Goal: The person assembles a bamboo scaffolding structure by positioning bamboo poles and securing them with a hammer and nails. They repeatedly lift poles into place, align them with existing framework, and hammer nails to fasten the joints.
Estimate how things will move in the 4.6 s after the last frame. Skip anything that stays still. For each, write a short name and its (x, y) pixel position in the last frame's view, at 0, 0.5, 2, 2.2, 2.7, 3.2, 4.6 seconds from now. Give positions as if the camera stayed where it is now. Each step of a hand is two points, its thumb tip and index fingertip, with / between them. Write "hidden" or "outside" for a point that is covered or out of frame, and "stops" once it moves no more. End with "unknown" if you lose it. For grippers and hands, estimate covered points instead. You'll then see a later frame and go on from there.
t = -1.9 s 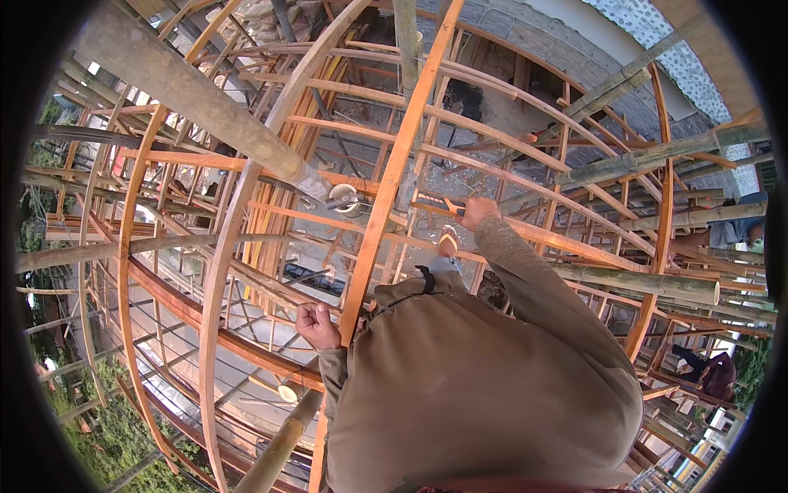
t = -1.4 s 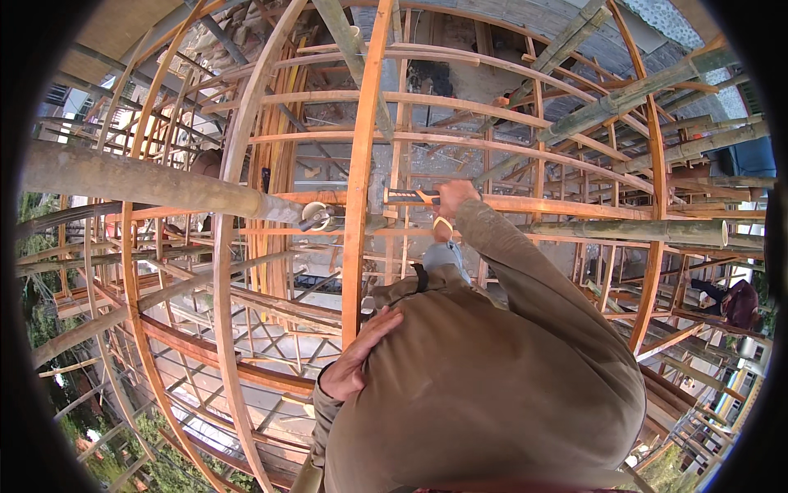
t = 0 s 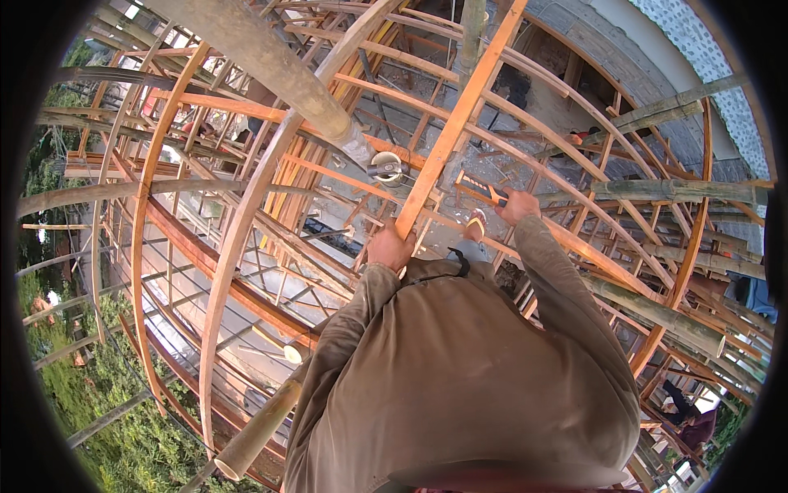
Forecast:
hammer with orange and black handle: (480, 190) (478, 188) hidden hidden (488, 198) hidden (510, 206)
try square with silvery white blade and dark stock: (384, 169) (384, 169) (375, 161) (367, 161) (487, 123) (464, 159) (483, 138)
left hand: (413, 233)/(394, 227) (414, 233)/(395, 226) (415, 231)/(395, 222) (416, 232)/(396, 225) (423, 234)/(406, 216) (512, 204)/(518, 191) (502, 199)/(504, 191)
right hand: (497, 210)/(504, 191) (493, 210)/(498, 189) (381, 167)/(388, 155) (371, 165)/(375, 150) (498, 100)/(510, 86) (469, 145)/(477, 127) (497, 121)/(509, 87)

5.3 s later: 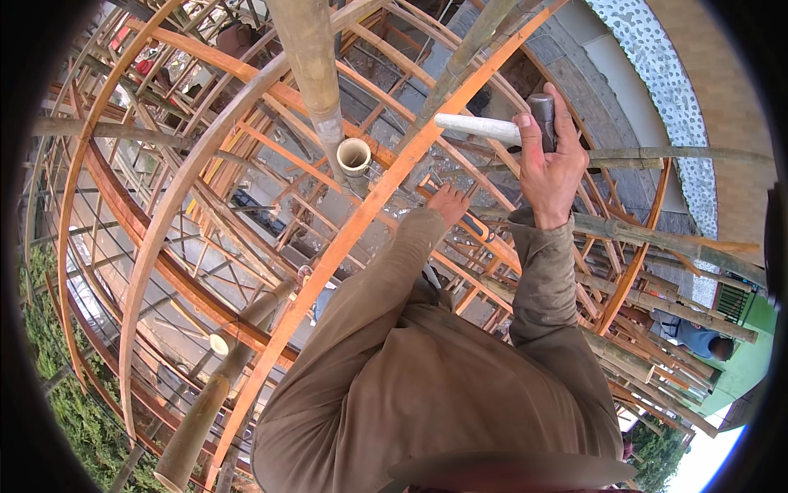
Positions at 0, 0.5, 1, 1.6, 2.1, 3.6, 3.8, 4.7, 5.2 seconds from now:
hammer with orange and black handle: (465, 218) (464, 218) (467, 220) (456, 210) (456, 210) (447, 199) (450, 201) (446, 200) (445, 198)
try square with silvery white blade and dark stock: (502, 129) (469, 168) (491, 191) (445, 204) (410, 196) (339, 179) stops
left hand: (455, 209)/(455, 203) (456, 209)/(458, 203) (455, 212)/(466, 200) (434, 220)/(431, 206) (416, 214)/(413, 212) (342, 223)/(323, 222) (346, 222)/(323, 214) (349, 231)/(320, 204) (352, 231)/(320, 200)
right hand: (513, 121)/(534, 92) (485, 152)/(493, 132) (542, 176)/(531, 157) (479, 179)/(457, 164) (449, 191)/(433, 184) (439, 211)/(448, 198) stops

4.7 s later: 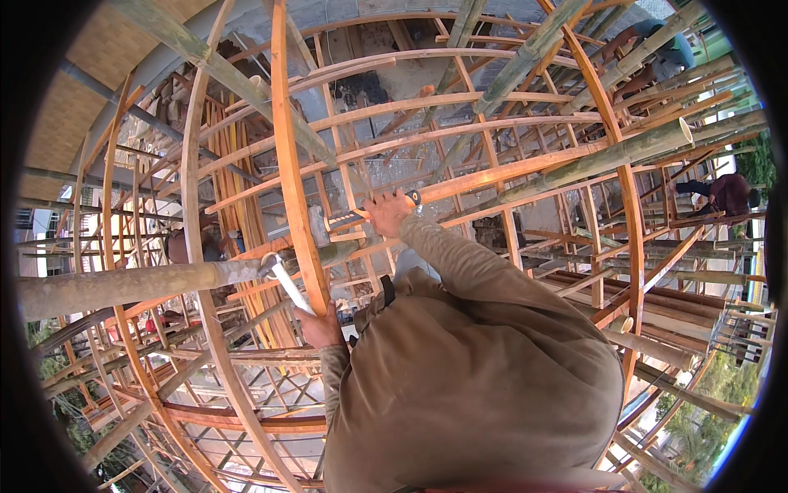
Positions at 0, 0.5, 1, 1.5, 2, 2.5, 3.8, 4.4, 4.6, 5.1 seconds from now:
right hand: (375, 220)/(370, 206) (375, 220)/(369, 207) (369, 223)/(368, 209) (368, 223)/(367, 208) (368, 222)/(366, 207) (380, 190)/(383, 165) (679, 124)/(707, 145) (636, 95)/(670, 110) (437, 145)/(446, 117) (381, 215)/(375, 199)

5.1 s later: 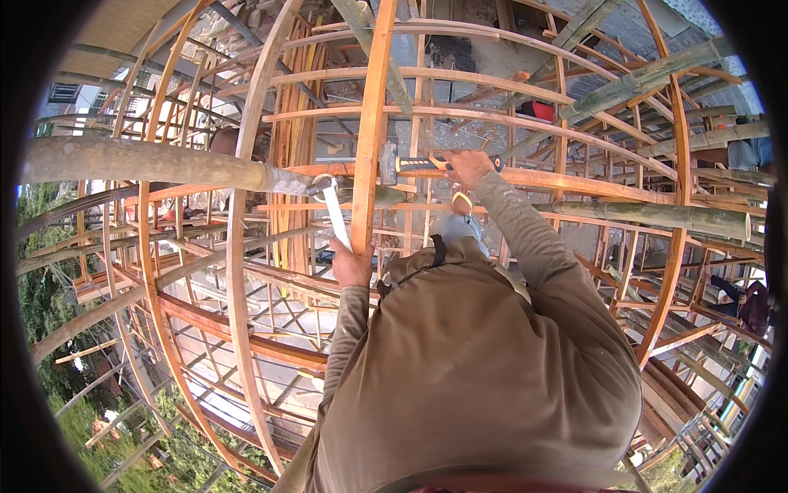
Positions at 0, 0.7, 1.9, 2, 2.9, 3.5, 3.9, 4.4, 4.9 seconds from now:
left hand: (372, 243)/(338, 241) (371, 244)/(340, 243) (360, 247)/(329, 233) (358, 245)/(328, 231) (357, 237)/(326, 223) (356, 238)/(325, 225) (357, 240)/(325, 228) (356, 244)/(324, 235) (358, 243)/(328, 234)
right hand: (449, 176)/(447, 159) (460, 183)/(461, 166) (451, 186)/(454, 176) stops

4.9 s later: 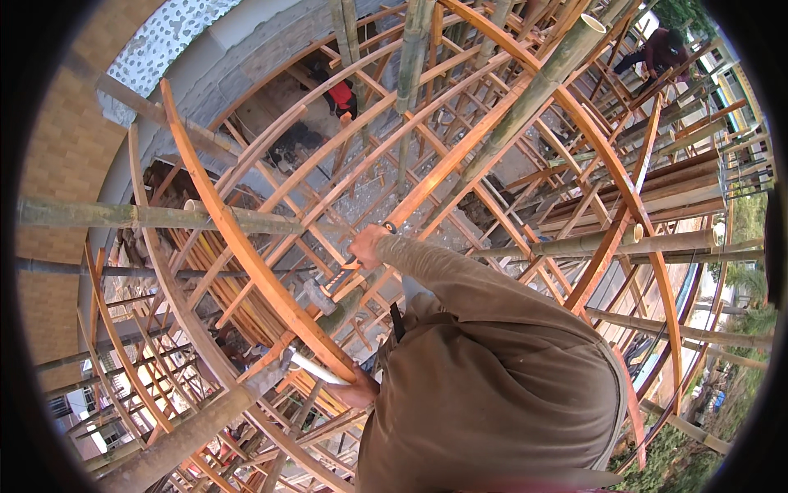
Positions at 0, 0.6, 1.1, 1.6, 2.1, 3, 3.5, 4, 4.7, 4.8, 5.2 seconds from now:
hammer with orange and black handle: (342, 276) (341, 274) (341, 276) (344, 272) (352, 262) (347, 251) (347, 251) (350, 251) (350, 249) (350, 247) (344, 239)
try square with silvery white blade and dark stock: (311, 367) (313, 367) (313, 366) (312, 365) (319, 356) (313, 347) (312, 348) (313, 345) (312, 351) (312, 349) (307, 346)
left hand: (352, 366)/(327, 380) (351, 366)/(328, 381) (353, 365)/(330, 380) (357, 364)/(329, 380) (364, 356)/(342, 373) (359, 347)/(337, 362) (359, 346)/(337, 362) (360, 350)/(337, 362) (357, 349)/(341, 366) (357, 348)/(341, 364) (355, 341)/(336, 359)
right hand: (369, 265)/(365, 254) (368, 265)/(363, 253) (368, 266)/(364, 253) (368, 263)/(366, 251) (371, 257)/(362, 241) (368, 247)/(356, 229) (370, 247)/(356, 229) (369, 248)/(357, 230) (369, 247)/(357, 232) (369, 245)/(359, 229) (365, 241)/(355, 227)

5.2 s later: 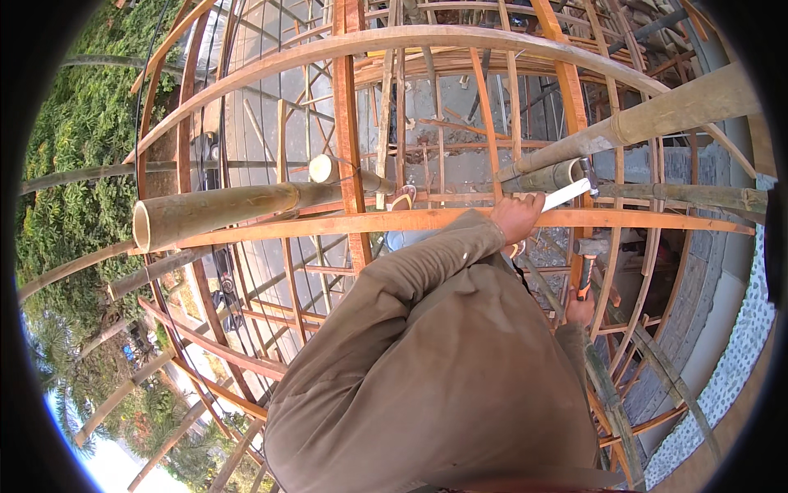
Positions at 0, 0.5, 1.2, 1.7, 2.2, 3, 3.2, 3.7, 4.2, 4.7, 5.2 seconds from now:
hammer with orange and black handle: (586, 274) (584, 278) (567, 262) (568, 255) (572, 251) (575, 262) (575, 261) (576, 263) (574, 269) (572, 273) (573, 266)
try square with silvery white blade and dark stock: (570, 191) (569, 193) (541, 180) (541, 171) (553, 175) (554, 174) (569, 172) (556, 169) (584, 135) (567, 168) (574, 153)
left hand: (534, 230)/(537, 199) (533, 234)/(534, 201) (511, 211)/(518, 178) (512, 202)/(519, 169) (522, 209)/(529, 177) (528, 190)/(516, 182) (539, 190)/(525, 189) (567, 199)/(552, 197) (615, 152)/(602, 153) (589, 182)/(582, 171) (584, 174)/(570, 157)
right hand: (572, 288)/(583, 287) (571, 291)/(583, 289) (555, 284)/(569, 282) (556, 278)/(566, 276) (560, 276)/(568, 274) (564, 284)/(579, 279) stops

